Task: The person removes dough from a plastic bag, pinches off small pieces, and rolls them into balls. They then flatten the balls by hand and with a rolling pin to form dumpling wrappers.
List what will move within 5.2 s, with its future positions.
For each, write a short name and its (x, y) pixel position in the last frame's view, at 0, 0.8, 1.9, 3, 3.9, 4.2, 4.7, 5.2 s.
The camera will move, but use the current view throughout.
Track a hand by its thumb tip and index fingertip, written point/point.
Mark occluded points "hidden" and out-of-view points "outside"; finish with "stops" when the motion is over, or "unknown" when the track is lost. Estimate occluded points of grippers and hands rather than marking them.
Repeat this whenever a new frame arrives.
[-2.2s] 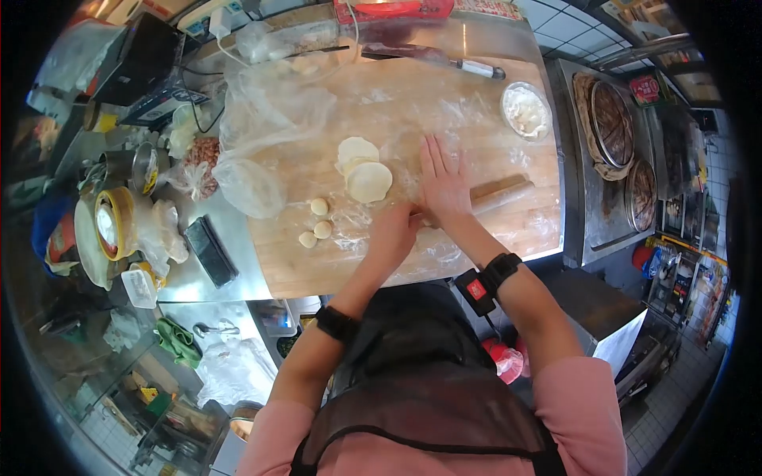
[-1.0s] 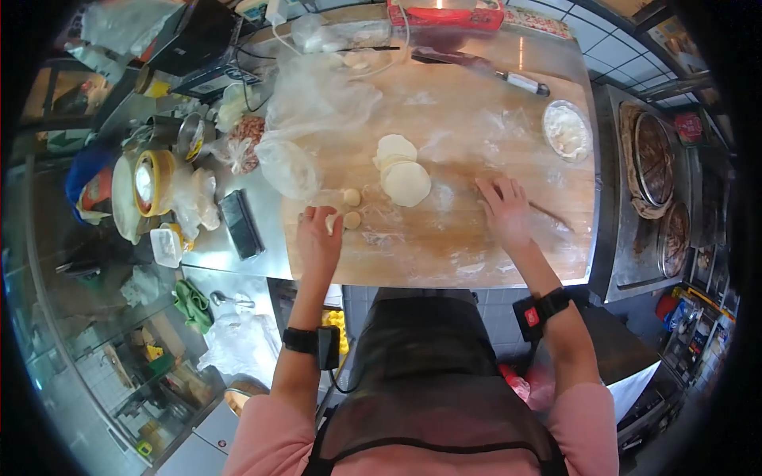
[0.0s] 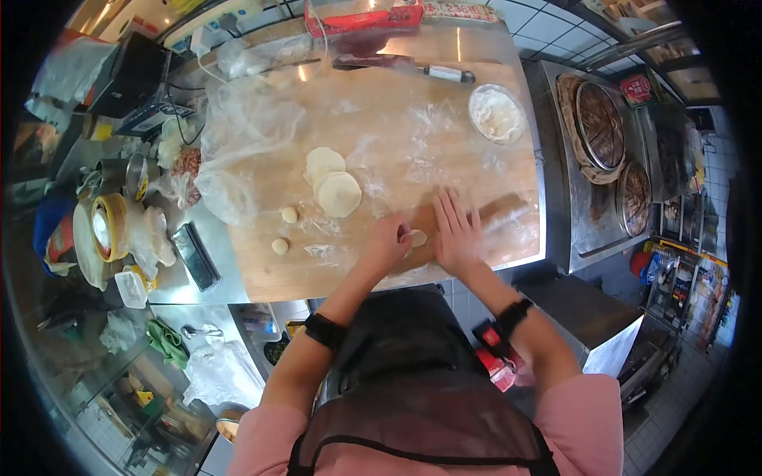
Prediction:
wooden rolling pin: (464, 230) (454, 239) (448, 243) (442, 237) (459, 213) (459, 240) (453, 241) (447, 242)
small dough piece: (417, 238) (405, 239) (386, 240) (326, 199) stops
small dough piece: (280, 246) (280, 246) (280, 246) (279, 248) (410, 238) (409, 244) (398, 236) (387, 240)
left hand: (410, 235)/(406, 230) (400, 226)/(398, 224) (377, 242)/(374, 234) (291, 247)/(286, 243) (407, 237)/(403, 232) (402, 237)/(399, 234) (385, 241)/(383, 237) (374, 237)/(375, 232)
right hand: (439, 232)/(437, 198) (429, 234)/(431, 199) (420, 248)/(423, 213) (416, 238)/(416, 205) (418, 205)/(415, 168) (431, 242)/(427, 207) (425, 246)/(423, 214) (416, 255)/(417, 221)

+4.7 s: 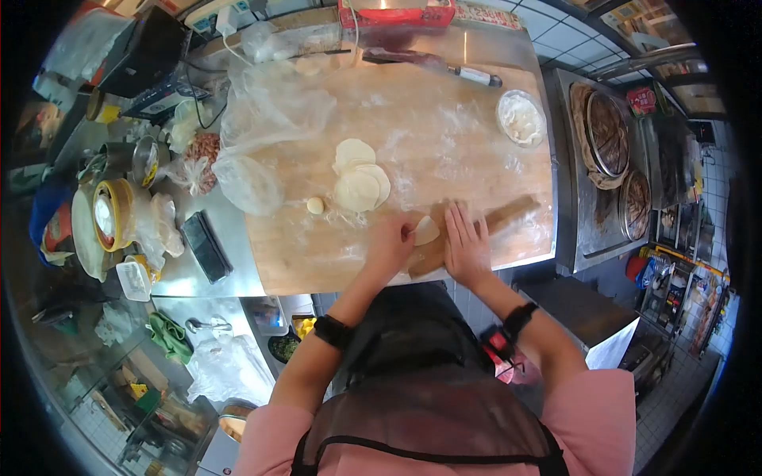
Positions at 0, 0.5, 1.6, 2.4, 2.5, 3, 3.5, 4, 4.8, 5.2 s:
wooden rolling pin: (476, 237) (470, 238) (461, 241) (518, 231) (520, 237) (505, 240) (500, 244) (496, 244) (494, 210) (486, 220)
small dough piece: (425, 231) (415, 235) (359, 200) (349, 189) stops
small dough piece: (316, 206) (316, 206) (316, 206) (447, 236) (450, 231) (461, 239) (459, 232) (448, 231) (441, 216) (432, 225)
left hand: (412, 235)/(410, 231) (403, 231)/(403, 226) (357, 201)/(352, 192) (451, 244)/(449, 240) (452, 229)/(448, 225) (456, 228)/(454, 226) (450, 225)/(448, 221) (435, 225)/(435, 220) (438, 213)/(434, 209) (422, 230)/(419, 225)
right hand: (449, 241)/(448, 210) (440, 250)/(443, 217) (423, 260)/(424, 227) (509, 221)/(513, 204) (501, 233)/(505, 214) (478, 235)/(481, 203) (474, 244)/(477, 213) (468, 235)/(476, 203) (451, 178)/(461, 144) (443, 195)/(456, 163)

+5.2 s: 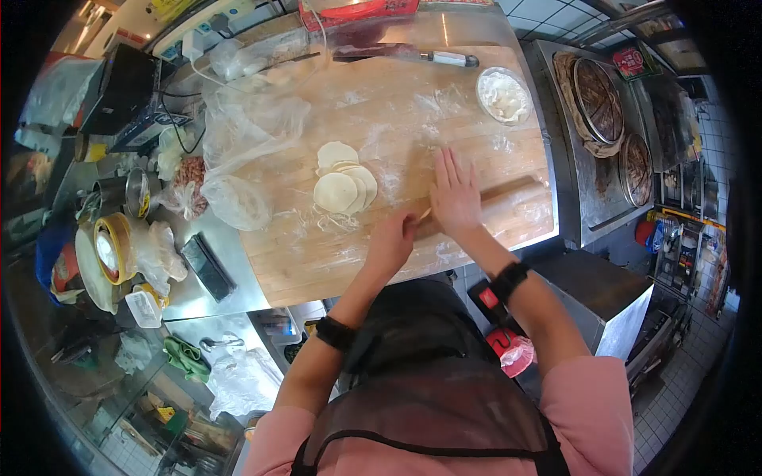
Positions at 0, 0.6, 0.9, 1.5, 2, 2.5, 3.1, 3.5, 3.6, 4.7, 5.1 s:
wooden rolling pin: (479, 207) (476, 235) (478, 234) (483, 161) (479, 164) (480, 161) (470, 161) (453, 160) stops
small dough piece: (423, 219) (339, 193) (339, 193) (339, 193) (339, 193) (339, 193) hidden hidden hidden hidden hidden
stack of dough wrappers: (344, 181) (344, 181) (344, 181) (344, 181) (344, 181) (344, 181) (336, 187) (337, 195) (336, 198) (317, 216) (284, 343)
left hand: (415, 224)/(412, 220) (319, 196)/(319, 196) (307, 211)/(305, 211) (380, 195)/(338, 165) (360, 181)/(321, 158) (321, 186)/(308, 180) (317, 179)/(312, 177) (319, 216)/(309, 210) (320, 217)/(309, 210) (280, 344)/(268, 344) (277, 406)/(274, 407)
right hand: (432, 185)/(441, 151) (444, 254)/(444, 221) (452, 261)/(444, 236) (451, 167)/(449, 144) (454, 176)/(450, 149) (453, 174)/(452, 147) (440, 171)/(442, 144) (344, 177)/(351, 154) (336, 177)/(347, 155) (318, 211)/(315, 196) (287, 339)/(279, 330)

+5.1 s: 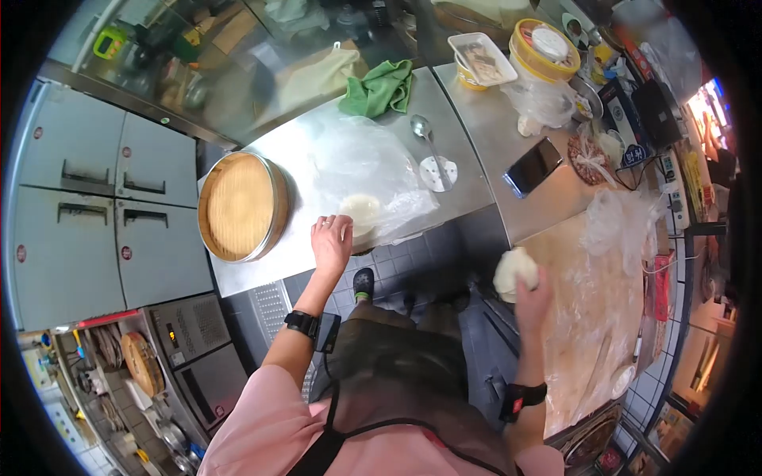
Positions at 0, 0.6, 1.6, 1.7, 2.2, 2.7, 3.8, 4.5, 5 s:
stack of dough wrappers: (516, 274) (382, 188) stops
clear plastic bag: (367, 181) (344, 158) (363, 174) (362, 174) (370, 175) stops
flat pale dough wrapper: (360, 214) (360, 214) (357, 213) (357, 228) (376, 270) (502, 305) (561, 309) stops
knife with silver handle: (641, 327) (641, 327) (641, 327) (641, 327) (641, 327) (641, 327) (629, 340) (578, 325) (571, 323)
left hand: (348, 227)/(348, 223) (327, 199)/(325, 196) (345, 248)/(356, 247) (343, 244)/(361, 246) (364, 255)/(376, 256) (511, 297)/(511, 297) (563, 298)/(558, 298) (562, 302)/(556, 301) (561, 305)/(555, 302)
right hand: (519, 277)/(528, 268) (393, 196)/(399, 191) (364, 233)/(364, 229) (361, 242)/(361, 238) (400, 269)/(407, 259) (535, 326)/(538, 322) (620, 346)/(627, 342) (570, 357)/(572, 356) (563, 355)/(564, 357)

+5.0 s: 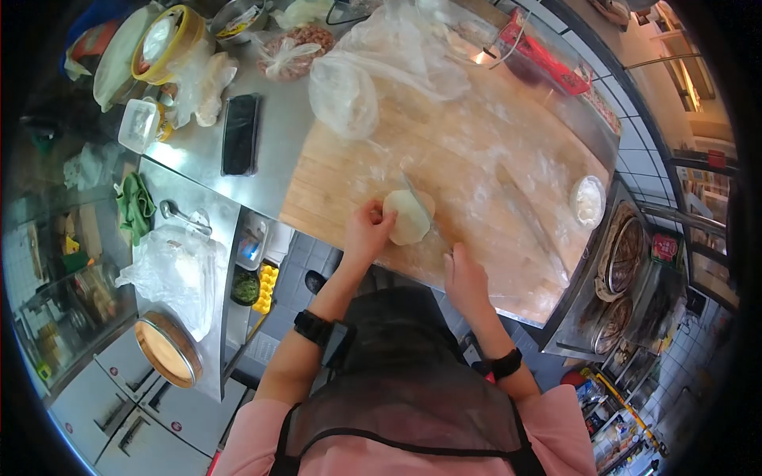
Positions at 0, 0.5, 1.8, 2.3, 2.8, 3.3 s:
wooden rolling pin: (533, 225) (533, 225) (533, 225) (533, 225) (545, 236) (540, 250)
flat pale dough wrapper: (407, 217) (357, 210) hidden (348, 209) stops
knife with silver handle: (429, 218) (444, 183) (457, 171) stops
thin sliver of dough: (427, 205) (427, 205) (466, 179) hidden hidden hidden
large translucent plastic bag: (381, 71) (381, 71) (399, 53) (396, 53) (381, 74) (381, 74)
left hand: (393, 214)/(386, 215) (345, 209)/(342, 208) (403, 49)/(405, 41) (403, 70)/(411, 65) (369, 150)/(374, 132) (307, 331)/(304, 324)
right hand: (447, 260)/(455, 258) (467, 226)/(476, 212) (471, 174)/(464, 170) (412, 124)/(409, 117) (540, 224)/(546, 210) (428, 320)/(426, 313)

